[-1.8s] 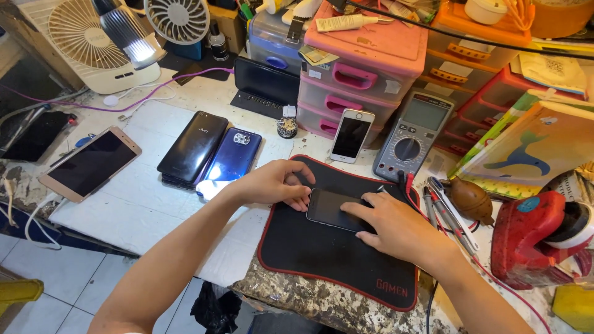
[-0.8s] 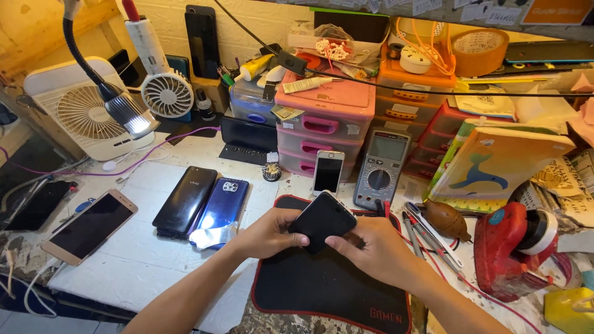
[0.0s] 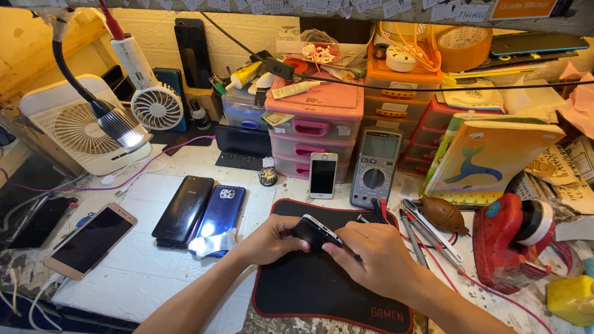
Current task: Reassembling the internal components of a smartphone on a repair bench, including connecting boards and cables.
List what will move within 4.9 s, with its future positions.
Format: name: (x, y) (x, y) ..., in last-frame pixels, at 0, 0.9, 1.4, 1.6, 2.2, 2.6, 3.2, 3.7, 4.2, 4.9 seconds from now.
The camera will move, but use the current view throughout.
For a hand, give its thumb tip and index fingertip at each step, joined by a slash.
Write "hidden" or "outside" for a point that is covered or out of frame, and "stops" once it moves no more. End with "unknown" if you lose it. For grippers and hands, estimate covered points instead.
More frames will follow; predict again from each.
left hand: (310, 245)/(312, 245) (296, 229)/(317, 228) (307, 259)/(327, 233) (306, 254)/(322, 238) (314, 253)/(325, 238) (305, 230)/(309, 247) (304, 228)/(313, 247) (301, 223)/(309, 240) (305, 227)/(304, 238) (303, 241)/(310, 239)
right hand: (327, 245)/(345, 251) (322, 259)/(316, 237) (322, 244)/(321, 246) (321, 238)/(320, 246) (322, 232)/(331, 255) (324, 226)/(335, 253) (323, 227)/(332, 250) (314, 242)/(332, 266) (327, 231)/(319, 218) (313, 248)/(311, 237)

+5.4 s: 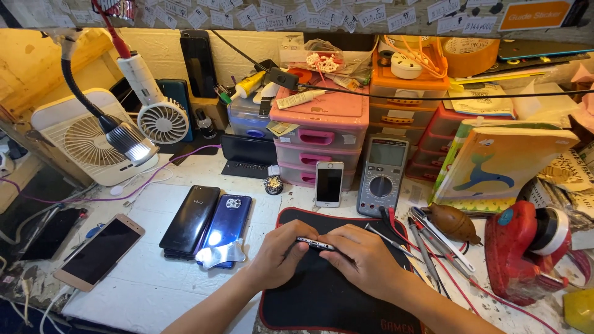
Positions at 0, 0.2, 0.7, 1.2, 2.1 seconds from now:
black-screen smartphone with silver edges: (316, 245) (317, 249) (317, 251) (324, 231) (311, 231)
left hand: (305, 245)/(315, 238) (311, 251)/(320, 248) (311, 251)/(320, 248) (333, 255)/(313, 201) (327, 249)/(311, 196)
right hand: (321, 254)/(317, 240) (321, 254)/(324, 250) (319, 257)/(325, 256) (325, 233)/(323, 210) (335, 239)/(323, 222)

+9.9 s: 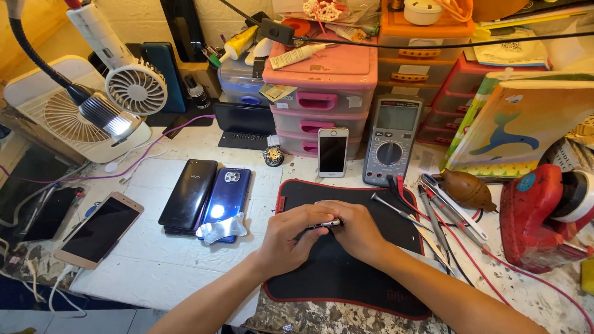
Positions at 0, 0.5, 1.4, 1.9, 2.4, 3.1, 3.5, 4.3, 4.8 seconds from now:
black-screen smartphone with silver edges: (320, 226) (325, 226) (309, 207) (306, 206) (313, 214) (317, 222) (321, 228) (321, 230) (315, 227)
left hand: (331, 224)/(334, 217) (326, 230)/(333, 221) (297, 197)/(314, 192) (333, 227)/(297, 172) (325, 237)/(322, 195) (329, 242)/(330, 213) (332, 247)/(334, 220) (338, 247)/(322, 203) (335, 244)/(320, 205)
right hand: (321, 211)/(315, 213) (324, 221)/(313, 213) (319, 215)/(320, 221) (314, 227)/(325, 234) (335, 209)/(325, 213) (336, 216)/(330, 220) (336, 222)/(332, 225) (334, 233)/(329, 229) (330, 230)/(320, 230)

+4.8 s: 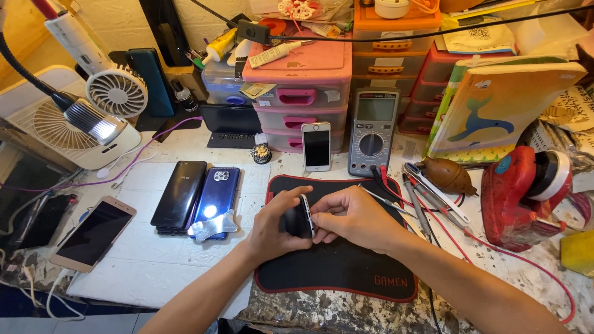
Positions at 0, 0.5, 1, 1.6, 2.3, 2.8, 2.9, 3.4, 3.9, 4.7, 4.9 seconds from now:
black-screen smartphone with silver edges: (299, 218) (297, 213) (298, 215) (298, 212) (297, 207) (307, 216) (308, 213) (309, 212) (293, 191) (288, 194) (287, 193)
left hand: (320, 234)/(302, 197) (314, 230)/(304, 199) (314, 234)/(305, 198) (316, 226)/(304, 190) (319, 224)/(294, 184) (296, 201)/(296, 176) (295, 198)/(294, 176) (296, 195)/(295, 178) (276, 181)/(268, 167) (288, 190)/(268, 161) (283, 190)/(262, 161)
right hand: (313, 220)/(305, 221) (313, 215)/(302, 217) (314, 217)/(302, 218) (316, 208)/(301, 210) (302, 211)/(299, 198) (317, 192)/(307, 193) (318, 190)/(309, 191) (317, 187)/(309, 190) (302, 205)/(314, 229) (295, 224)/(315, 227) (299, 216)/(297, 189)

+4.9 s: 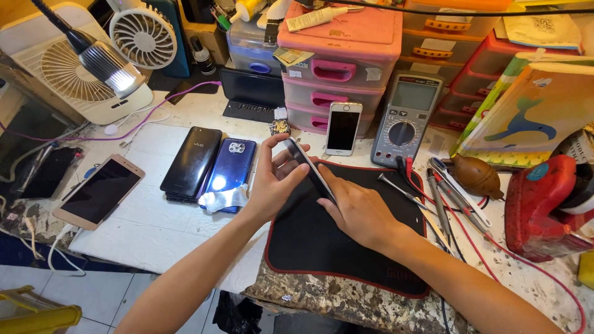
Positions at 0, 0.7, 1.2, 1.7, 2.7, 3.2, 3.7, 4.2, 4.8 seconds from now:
black-screen smartphone with silver edges: (310, 173) (288, 170) (296, 172) (311, 182) (316, 186) (317, 186) (311, 181) (290, 166) (286, 171)
thin flat metal pry tool: (414, 235) (435, 244) (361, 190) (340, 177) hidden hidden hidden hidden hidden
left hand: (307, 169)/(287, 135) (289, 151)/(272, 127) (290, 156)/(278, 136) (313, 176)/(304, 154) (315, 175)/(320, 163) (316, 174)/(324, 165) (310, 168)/(316, 159) (276, 148)/(268, 132) (275, 147)/(271, 129)
right hand: (320, 198)/(321, 170) (400, 246)/(409, 223) (355, 194)/(346, 191) (333, 181)/(330, 174) (332, 182)/(336, 189) (330, 181)/(335, 194) (328, 193)/(331, 202) (325, 202)/(329, 207) (325, 199)/(330, 208)

